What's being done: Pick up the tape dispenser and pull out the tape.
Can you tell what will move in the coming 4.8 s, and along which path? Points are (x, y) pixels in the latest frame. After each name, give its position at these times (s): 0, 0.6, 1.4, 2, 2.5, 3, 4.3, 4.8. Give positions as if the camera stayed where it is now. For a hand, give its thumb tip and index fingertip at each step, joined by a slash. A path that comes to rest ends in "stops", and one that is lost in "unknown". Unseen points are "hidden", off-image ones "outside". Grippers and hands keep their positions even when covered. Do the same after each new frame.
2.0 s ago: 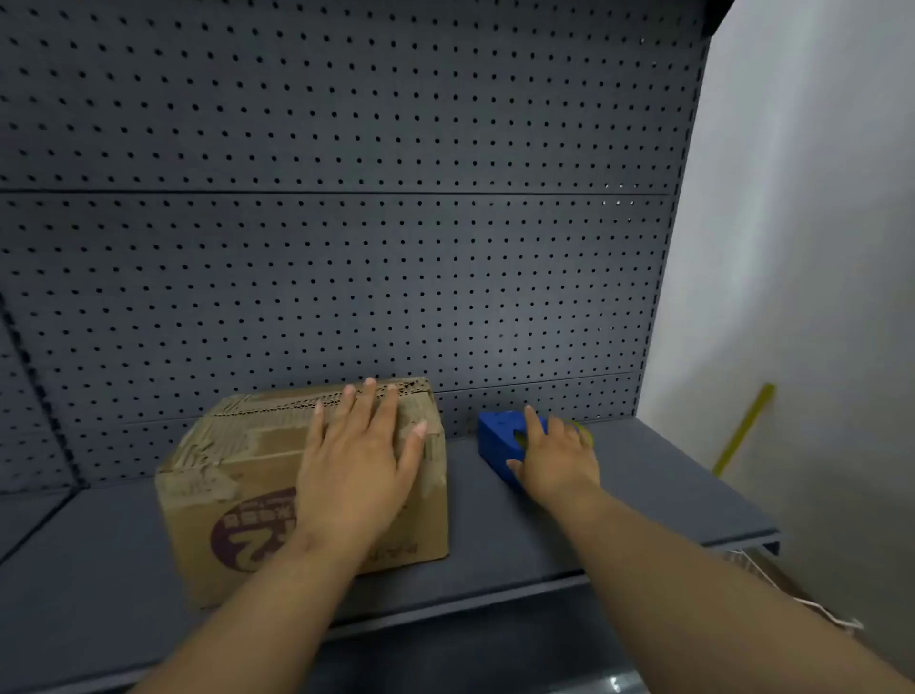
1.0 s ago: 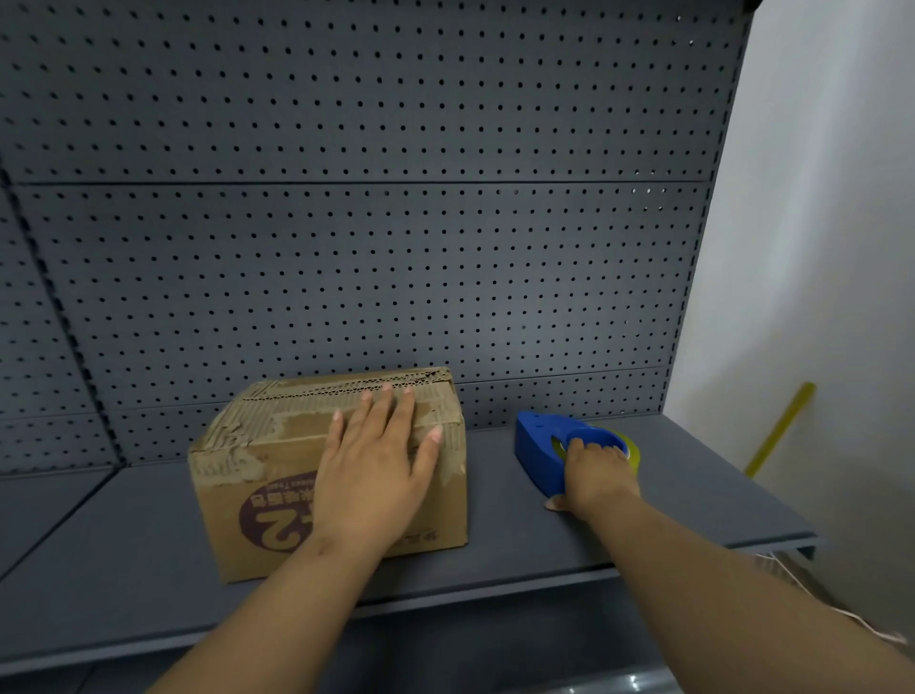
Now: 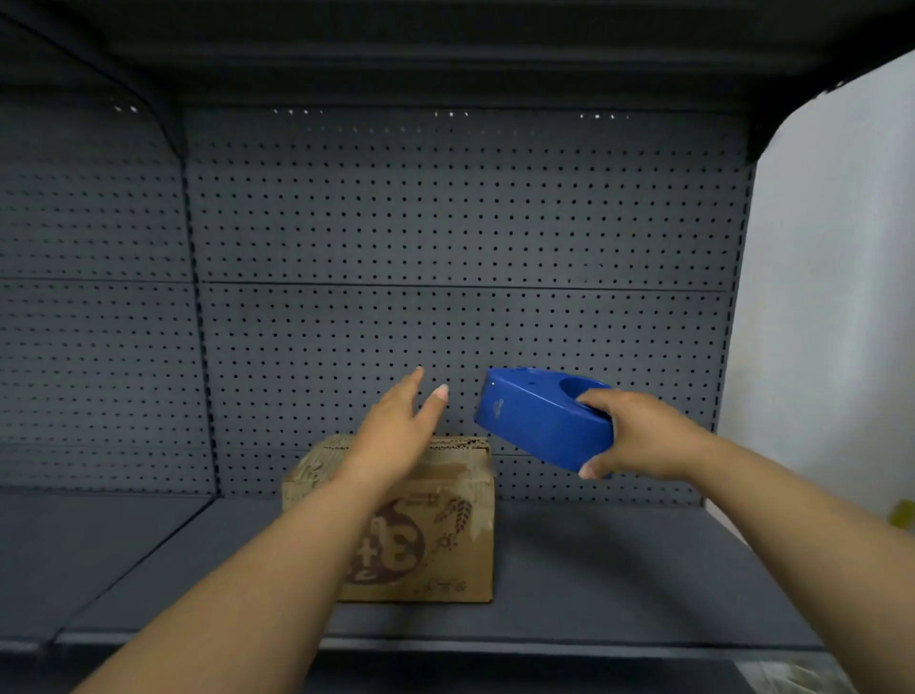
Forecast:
blue tape dispenser with yellowish tape roll: (546, 418) (409, 389) (369, 381) (402, 387) (444, 370) (429, 369) (400, 412) (396, 403)
left hand: (447, 385)/(423, 359) (323, 349)/(354, 373) (320, 354)/(348, 367) (361, 385)/(377, 389) (391, 358)/(400, 368) (372, 351)/(368, 365) (349, 406)/(362, 415) (356, 396)/(364, 402)
right hand: (580, 475)/(570, 425) (448, 439)/(429, 392) (401, 425)/(384, 381) (430, 434)/(412, 389) (476, 424)/(465, 379) (446, 413)/(452, 371) (421, 438)/(396, 372) (411, 441)/(389, 364)

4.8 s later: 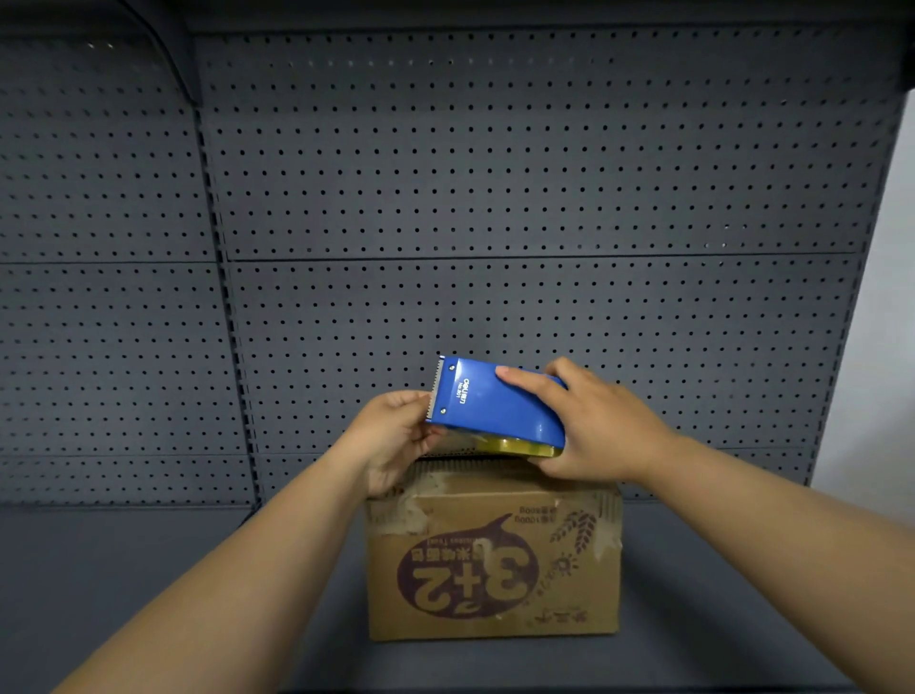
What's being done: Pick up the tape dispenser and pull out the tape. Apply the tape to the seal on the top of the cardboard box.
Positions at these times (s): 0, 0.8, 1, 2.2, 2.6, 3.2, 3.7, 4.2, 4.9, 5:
blue tape dispenser with yellowish tape roll: (503, 408) (501, 364) (508, 350) (537, 374) (552, 372) (547, 396) (534, 411) (532, 412) (536, 417) (540, 416)
left hand: (445, 398)/(456, 407) (434, 368)/(453, 370) (427, 348)/(446, 356) (394, 355)/(396, 384) (356, 347)/(367, 373) (364, 421)/(346, 445) (377, 483)/(388, 495) (415, 418)/(413, 407) (446, 455)/(443, 438) (447, 453)/(445, 436)
right hand: (526, 456)/(494, 359) (547, 405)/(501, 304) (556, 398)/(511, 290) (569, 419)/(523, 321) (591, 417)/(543, 316) (583, 425)/(523, 350) (567, 442)/(512, 371) (565, 436)/(503, 367) (581, 440)/(504, 378) (587, 442)/(509, 377)

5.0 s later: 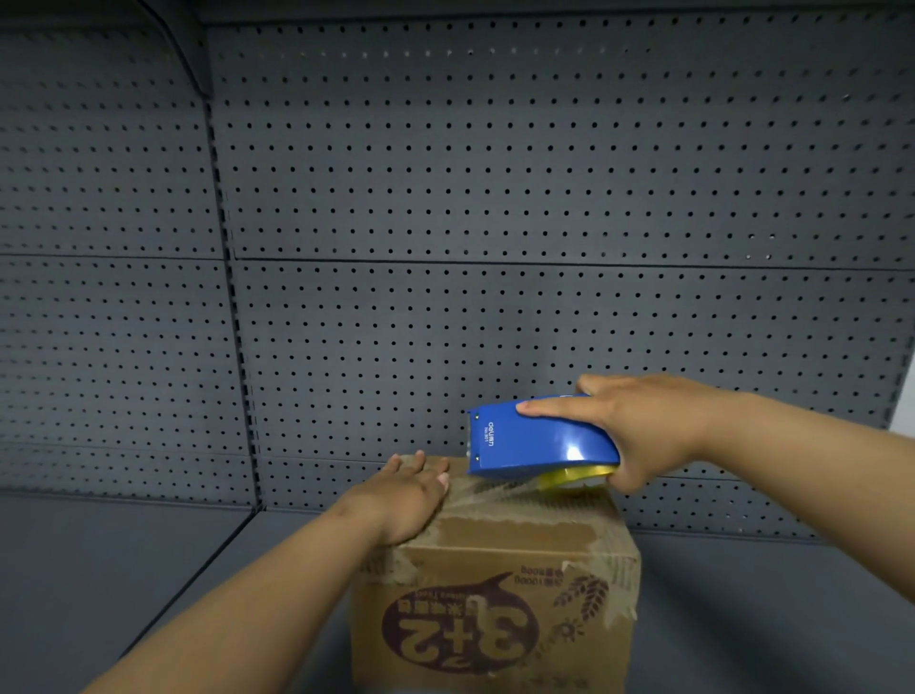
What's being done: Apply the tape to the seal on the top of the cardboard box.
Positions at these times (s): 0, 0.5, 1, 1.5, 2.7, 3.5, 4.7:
blue tape dispenser with yellowish tape roll: (548, 444) (618, 449) (658, 486) (654, 484) (761, 527) (754, 532) (796, 541)
left hand: (447, 473)/(447, 453) (446, 475)/(446, 454) (447, 477)/(445, 444) (541, 480)/(525, 456) stops
right hand: (599, 475)/(514, 399) (649, 479)/(573, 398) (693, 508)/(614, 434) (681, 514)/(594, 433) (791, 556)/(698, 477) (775, 537)/(667, 488) (820, 565)/(709, 501)

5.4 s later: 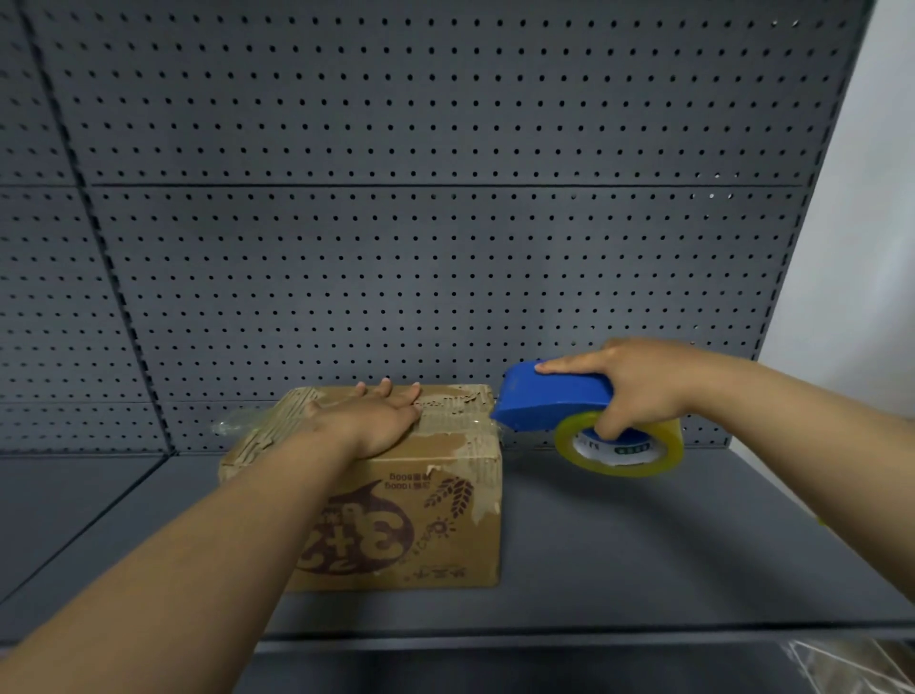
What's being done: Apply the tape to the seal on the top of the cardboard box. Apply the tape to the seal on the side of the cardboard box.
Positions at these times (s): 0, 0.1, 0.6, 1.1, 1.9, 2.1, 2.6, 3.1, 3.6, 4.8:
blue tape dispenser with yellowish tape roll: (586, 415) (597, 416) (606, 412) (507, 323) (332, 281) (293, 273) (275, 279) (237, 286) (202, 337) (98, 443)
left hand: (419, 401)/(418, 380) (419, 402)/(418, 379) (377, 366)/(378, 371) (304, 413)/(286, 454) (225, 273)/(253, 328) (240, 250)/(280, 314) (235, 263)/(229, 272) (253, 265)/(249, 262) (275, 299)/(261, 301) (311, 372)/(297, 380)
right hand: (589, 428)/(527, 364) (599, 430)/(534, 366) (603, 427)/(546, 360) (509, 343)/(480, 254) (338, 318)/(314, 196) (306, 317)/(278, 183) (280, 325)/(255, 187) (212, 320)/(235, 209) (173, 358)/(221, 250) (65, 466)/(168, 346)

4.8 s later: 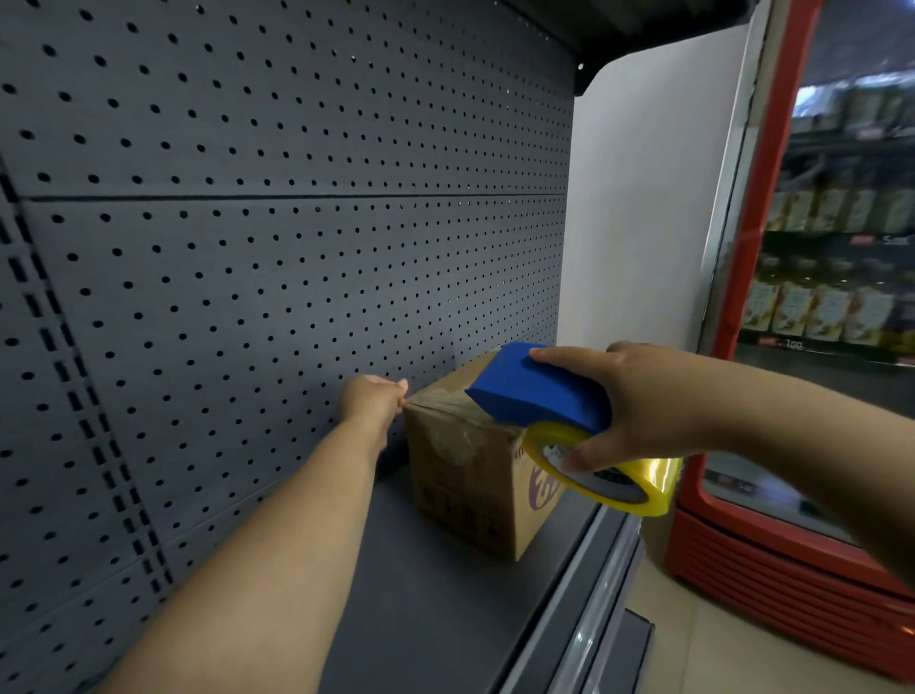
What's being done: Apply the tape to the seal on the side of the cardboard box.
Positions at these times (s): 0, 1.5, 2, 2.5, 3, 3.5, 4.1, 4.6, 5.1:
blue tape dispenser with yellowish tape roll: (565, 421) (588, 469) (668, 530) (634, 534) (672, 581) (684, 440) (675, 370) (659, 308) (646, 298)
left hand: (405, 384)/(408, 395) (457, 408)/(441, 394) (452, 408)/(444, 392) (522, 399)/(479, 397) (526, 405)/(472, 389) (544, 453)/(490, 391) (558, 397)/(481, 377) (545, 253)/(562, 297) (568, 267)/(574, 267)
right hand: (550, 459)/(522, 337) (582, 522)/(553, 389) (663, 599)/(609, 442) (608, 563)/(568, 454) (640, 590)/(601, 518) (667, 448)/(647, 364) (666, 400)/(656, 306) (662, 352)/(669, 264) (646, 343)/(649, 265)

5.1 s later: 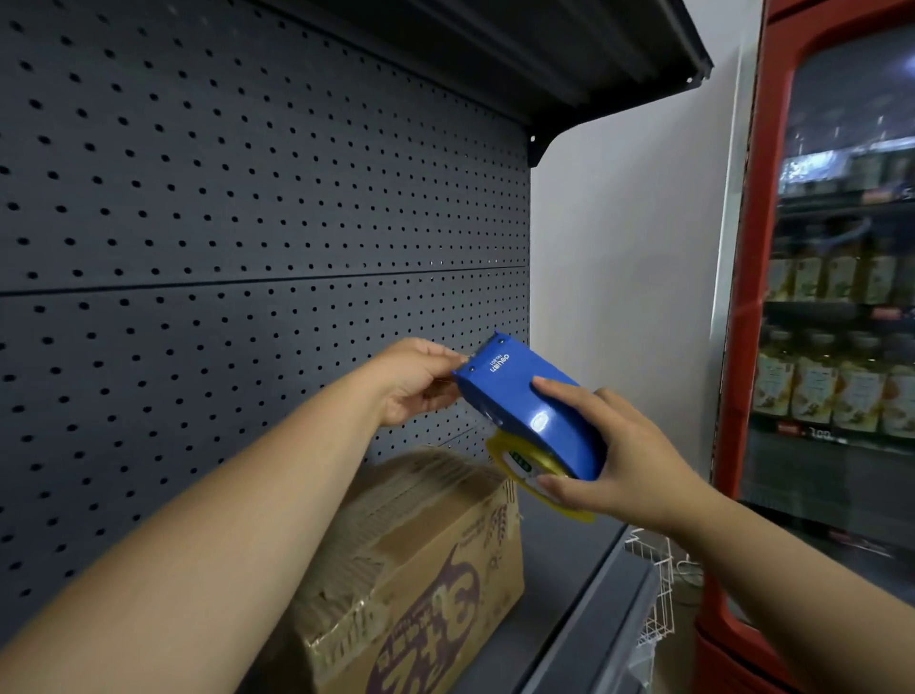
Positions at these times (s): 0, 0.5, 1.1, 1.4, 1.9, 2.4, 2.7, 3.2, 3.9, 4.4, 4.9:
blue tape dispenser with yellowish tape roll: (532, 421) (538, 413) (574, 419) (569, 431) (543, 466) (546, 476) (549, 480) (580, 502) (640, 569) (627, 558) (652, 543)
left hand: (467, 365)/(469, 366) (464, 379)/(478, 372) (455, 340)/(457, 339) (421, 349)/(421, 349) (422, 432)/(414, 439) (419, 435)/(401, 442) (461, 444)/(455, 457) (461, 449)/(448, 460) (468, 447)/(446, 448) (503, 468)/(462, 448) (499, 470)/(461, 451)
right hand: (537, 486)/(533, 376) (545, 464)/(542, 356) (572, 466)/(572, 359) (567, 466)/(559, 368) (528, 479)/(518, 409) (530, 482)/(521, 415) (534, 487)/(525, 420) (571, 527)/(550, 438) (637, 598)/(589, 493) (608, 557)/(563, 476) (617, 525)/(581, 495)

